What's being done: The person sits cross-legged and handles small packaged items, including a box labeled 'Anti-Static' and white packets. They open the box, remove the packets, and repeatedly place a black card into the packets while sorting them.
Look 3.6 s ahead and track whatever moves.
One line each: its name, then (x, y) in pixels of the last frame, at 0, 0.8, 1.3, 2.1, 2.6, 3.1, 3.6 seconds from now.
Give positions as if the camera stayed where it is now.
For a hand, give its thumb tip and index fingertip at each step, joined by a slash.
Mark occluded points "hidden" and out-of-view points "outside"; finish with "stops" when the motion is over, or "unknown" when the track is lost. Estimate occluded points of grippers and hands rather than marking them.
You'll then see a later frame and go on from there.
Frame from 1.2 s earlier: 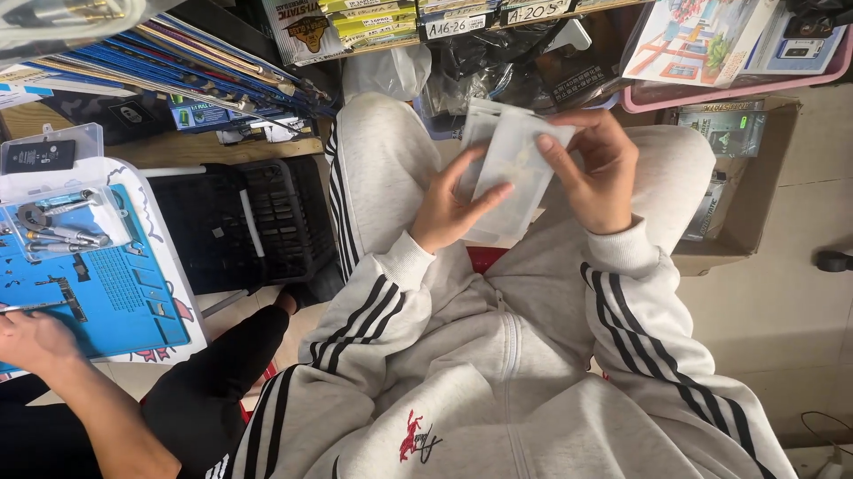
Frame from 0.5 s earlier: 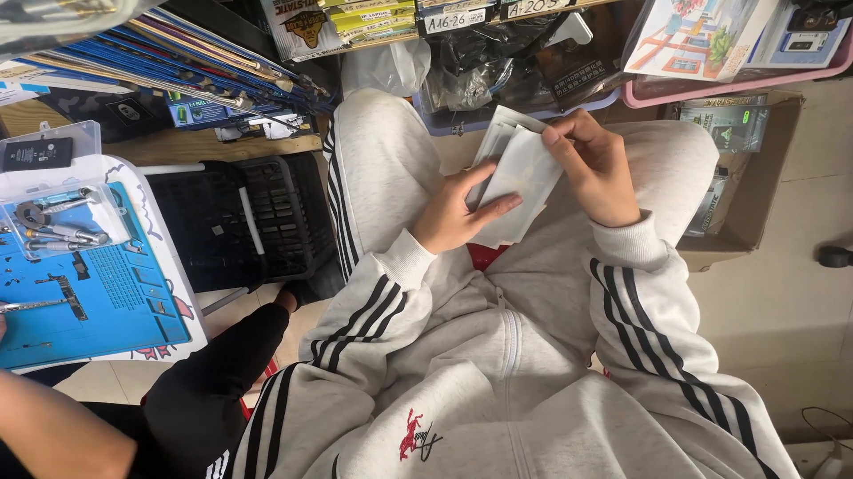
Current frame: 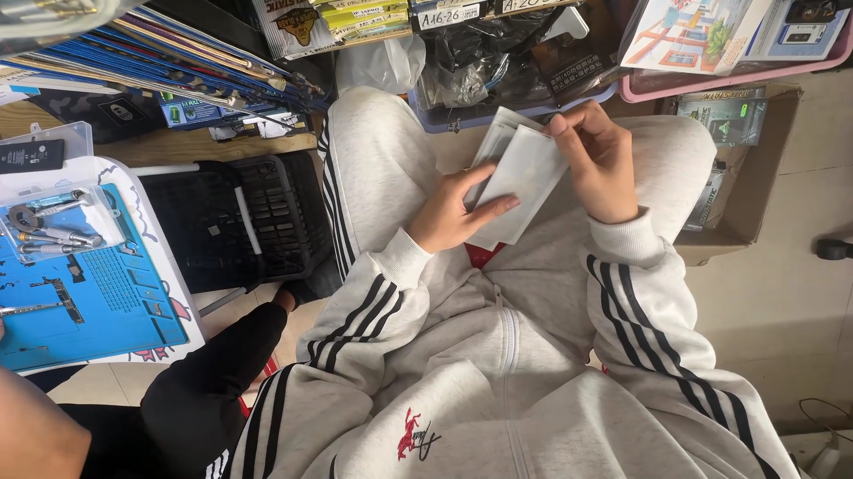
stack of white packets: (516, 178) (516, 178) (514, 182) (501, 192) (493, 184) (488, 181) (484, 178)
black card with gold print: hidden hidden (570, 109) (554, 133) (540, 122) (526, 108) (518, 101)
left hand: (519, 199)/(518, 185) (519, 201)/(516, 185) (512, 194)/(509, 188) (502, 188)/(515, 182) (489, 173)/(493, 183) (483, 163)/(492, 168) (473, 164)/(481, 143)
right hand: (555, 115)/(547, 132) (553, 120)/(551, 141) (598, 102)/(589, 120) (576, 109)/(600, 70) (584, 118)/(614, 55) (535, 148)/(521, 97) (534, 156)/(495, 139)

